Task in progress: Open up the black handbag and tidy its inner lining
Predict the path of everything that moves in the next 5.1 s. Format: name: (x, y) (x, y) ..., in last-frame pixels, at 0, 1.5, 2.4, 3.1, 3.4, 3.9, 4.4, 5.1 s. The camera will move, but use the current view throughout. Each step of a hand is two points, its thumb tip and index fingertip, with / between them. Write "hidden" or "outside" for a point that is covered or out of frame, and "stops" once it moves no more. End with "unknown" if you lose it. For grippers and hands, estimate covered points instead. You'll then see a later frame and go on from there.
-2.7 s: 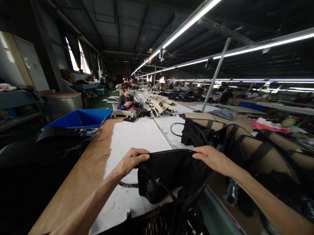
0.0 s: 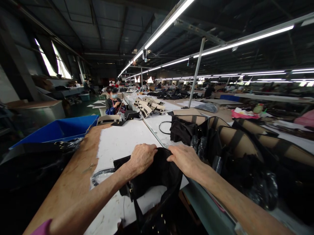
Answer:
black handbag: (153, 188) (146, 190) (148, 189) (146, 185) (147, 187) (149, 189) (150, 182) (151, 188)
left hand: (156, 150)/(154, 153) (138, 156)/(138, 159) (152, 152)/(152, 155) (150, 150)/(152, 153) (155, 155)/(155, 153) (151, 153)/(154, 154) (148, 153)/(156, 153) (136, 153)/(135, 158)
right hand: (169, 158)/(173, 158) (154, 154)/(157, 154) (160, 153)/(159, 156) (160, 157)/(162, 159) (161, 157)/(161, 160) (162, 154)/(163, 160) (160, 152)/(161, 157) (161, 154)/(165, 160)

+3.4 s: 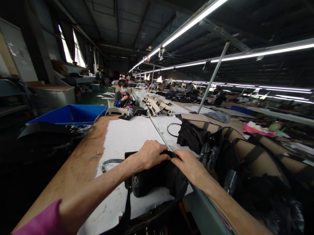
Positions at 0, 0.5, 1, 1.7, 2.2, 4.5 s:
black handbag: (157, 188) (159, 191) (161, 184) (162, 191) (162, 201) (149, 191)
left hand: (168, 157)/(166, 154) (163, 154)/(167, 155) (160, 153)/(168, 155) (149, 151)/(147, 155) (134, 161)/(139, 161) (132, 149)/(142, 139)
right hand: (174, 159)/(174, 163) (176, 157)/(176, 163) (174, 155)/(174, 160) (176, 157)/(179, 164) (178, 161)/(180, 168) (180, 207)/(180, 216)

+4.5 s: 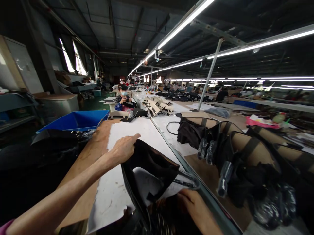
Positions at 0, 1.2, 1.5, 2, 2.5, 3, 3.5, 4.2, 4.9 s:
black handbag: (148, 183) (146, 178) (146, 177) (146, 177) (146, 176) (146, 174) (145, 174) (148, 173) (150, 172)
left hand: (131, 146)/(140, 137) (145, 156)/(147, 159) (146, 156)/(156, 150) (146, 150)/(149, 154) (147, 150)/(149, 154) (144, 147)/(141, 151) (139, 143)/(139, 146) (144, 142)/(144, 144) (146, 142)/(146, 145)
right hand: (177, 197)/(178, 205) (164, 155)/(166, 153) (163, 155)/(165, 155) (162, 156)/(164, 156) (162, 155)/(162, 153) (162, 151)/(163, 155) (163, 151)/(163, 154) (171, 149)/(170, 151) (173, 149)/(170, 148)

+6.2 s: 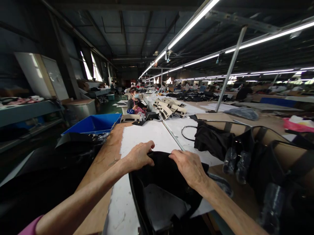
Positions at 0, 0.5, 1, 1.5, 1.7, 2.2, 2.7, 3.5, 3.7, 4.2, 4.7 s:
black handbag: (164, 191) (166, 192) (167, 196) (164, 197) (165, 198) (167, 204) (183, 205) (178, 205) (176, 204) (176, 204) (166, 203)
left hand: (153, 164)/(155, 150) (157, 159)/(159, 160) (156, 161)/(159, 157) (153, 160)/(156, 154) (151, 158)/(156, 151) (143, 140)/(143, 139) (155, 202)/(145, 170) (135, 181)/(142, 168) (135, 178)/(141, 169) (136, 170)/(139, 173) (137, 174)/(142, 178)
right hand: (172, 156)/(174, 160) (173, 157)/(175, 160) (161, 155)/(160, 157) (158, 156)/(158, 163) (158, 157)/(158, 161) (153, 159)/(153, 160) (187, 155)/(189, 158) (193, 161)/(189, 164) (191, 160)/(187, 162) (191, 159)/(187, 160) (179, 168)/(170, 164)

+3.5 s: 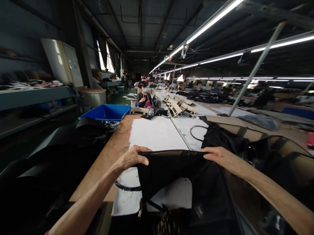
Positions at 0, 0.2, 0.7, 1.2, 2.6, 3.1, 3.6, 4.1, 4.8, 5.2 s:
black handbag: (186, 191) (184, 189) (184, 190) (176, 187) (176, 188) (180, 188) (180, 191) (179, 191) (179, 191) (183, 194)
left hand: (149, 164)/(155, 155) (149, 162)/(154, 156) (150, 156)/(152, 159) (152, 159)/(155, 163) (158, 163)/(163, 161) (166, 161)/(165, 162) (176, 159)/(171, 161) (177, 159)/(174, 160) (189, 158)/(187, 159) (186, 158)/(187, 163)
right hand: (203, 157)/(199, 159) (202, 156)/(196, 157) (202, 154)/(197, 156) (190, 160)/(181, 155) (187, 152)/(191, 159) (189, 152)/(191, 158) (190, 153)/(193, 160) (190, 152)/(192, 158) (208, 172)/(205, 161) (209, 164)/(207, 169)

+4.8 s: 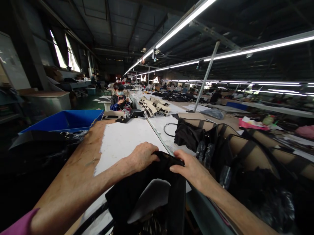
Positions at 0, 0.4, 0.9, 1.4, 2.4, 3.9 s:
black handbag: (150, 193) (153, 196) (153, 194) (156, 201) (162, 197) (160, 198)
left hand: (158, 158)/(157, 159) (155, 158)/(156, 163) (156, 156)/(155, 161) (154, 159)/(155, 164) (161, 160)/(158, 166) (161, 156)/(157, 160)
right hand: (174, 166)/(173, 157) (176, 159)/(174, 163) (177, 156)/(172, 151) (177, 164)/(168, 147) (169, 156)/(172, 162) (171, 156)/(174, 160)

